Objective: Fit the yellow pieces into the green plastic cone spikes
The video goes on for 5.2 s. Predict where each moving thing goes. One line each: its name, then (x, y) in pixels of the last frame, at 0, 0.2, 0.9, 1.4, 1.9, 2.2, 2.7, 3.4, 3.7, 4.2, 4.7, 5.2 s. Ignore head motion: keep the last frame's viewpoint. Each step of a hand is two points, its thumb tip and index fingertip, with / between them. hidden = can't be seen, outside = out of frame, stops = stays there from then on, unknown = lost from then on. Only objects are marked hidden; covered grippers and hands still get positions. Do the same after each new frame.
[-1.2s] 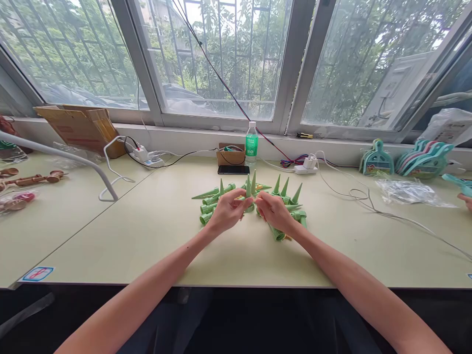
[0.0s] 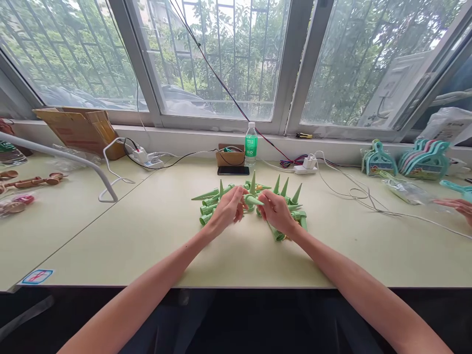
green plastic cone spike: (253, 201) (252, 208) (251, 205) (252, 201) (254, 205) (253, 204) (253, 198) (255, 199) (255, 197) (260, 205) (259, 209) (255, 209)
left hand: (245, 187)/(250, 198) (252, 192)/(252, 202) (258, 210)/(255, 200) (252, 203)/(248, 196) (252, 193)/(247, 218) (252, 196)/(244, 211) (259, 208)/(253, 210) (255, 205)/(257, 199) (258, 205)/(247, 201) (254, 197)/(252, 213) (256, 200)/(253, 213) (257, 203)/(251, 208)

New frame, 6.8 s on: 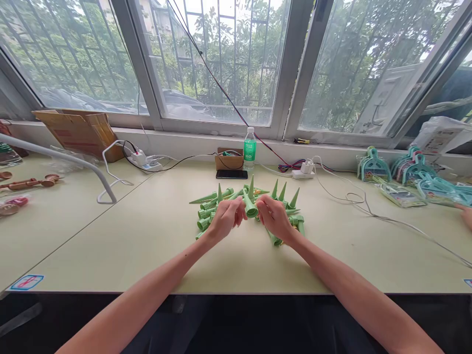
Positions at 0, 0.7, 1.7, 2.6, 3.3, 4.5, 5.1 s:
left hand: (243, 197)/(243, 219) (251, 201)/(244, 212) (253, 205)/(257, 203) (253, 201)/(252, 219) (258, 212)/(253, 207) (254, 208)/(246, 200) (247, 194)/(245, 226)

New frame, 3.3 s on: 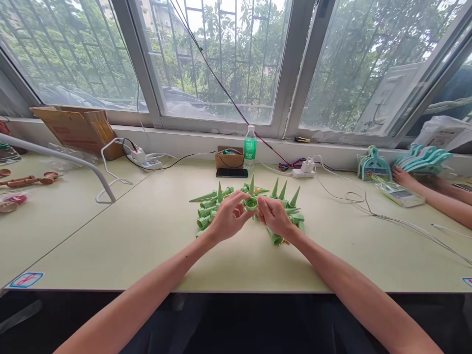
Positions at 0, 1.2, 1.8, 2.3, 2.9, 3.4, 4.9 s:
left hand: (258, 211)/(254, 205) (254, 207)/(247, 198) (248, 193)/(245, 225) (248, 197)/(253, 228) (250, 199)/(252, 219) (257, 205)/(253, 209) (252, 196)/(253, 208)

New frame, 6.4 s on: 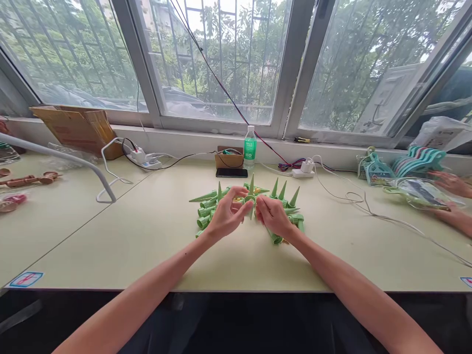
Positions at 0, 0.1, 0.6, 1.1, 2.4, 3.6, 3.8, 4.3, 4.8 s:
left hand: (253, 203)/(248, 196) (247, 195)/(243, 200) (251, 196)/(253, 215) (250, 198)/(248, 211) (255, 209)/(251, 213) (257, 213)/(255, 201) (257, 211)/(253, 198) (245, 193)/(240, 224) (249, 197)/(250, 231)

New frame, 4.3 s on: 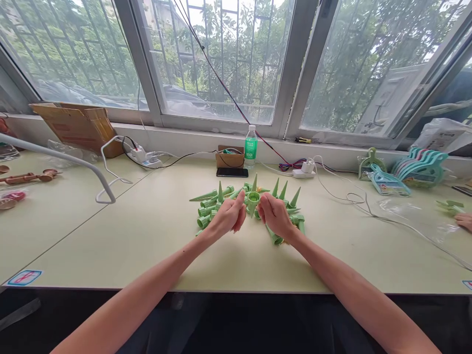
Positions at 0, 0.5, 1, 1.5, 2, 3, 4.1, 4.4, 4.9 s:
left hand: (246, 192)/(240, 224) (250, 197)/(250, 231) (250, 198)/(250, 219) (257, 209)/(258, 212) (257, 210)/(250, 214) (251, 199)/(251, 206) (245, 192)/(245, 204) (250, 194)/(250, 224) (249, 197)/(249, 212)

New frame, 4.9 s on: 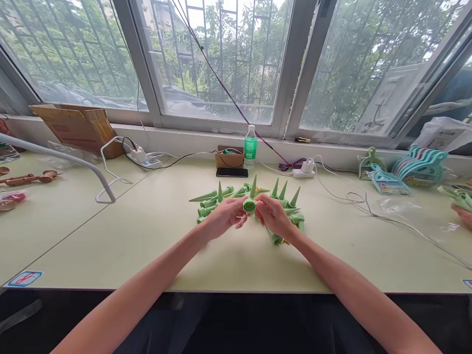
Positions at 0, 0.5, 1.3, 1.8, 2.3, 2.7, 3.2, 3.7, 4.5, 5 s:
green plastic cone spike: (249, 206) (250, 200) (254, 203) (256, 213) (252, 205) (255, 206) (253, 206) (251, 200) (249, 194) (249, 194)
left hand: (249, 197)/(248, 212) (256, 209)/(250, 215) (250, 195)/(251, 204) (258, 210)/(253, 202) (259, 213)/(255, 198) (248, 194)/(246, 219) (253, 201)/(247, 210) (255, 210)/(251, 214) (252, 202)/(253, 210) (252, 203)/(260, 206)
right hand: (258, 203)/(256, 212) (257, 199)/(263, 216) (260, 196)/(263, 210) (258, 199)/(263, 214) (258, 197)/(264, 218) (260, 197)/(263, 211) (258, 200)/(260, 210) (255, 200)/(262, 215) (252, 206)/(264, 215) (250, 211)/(260, 219)

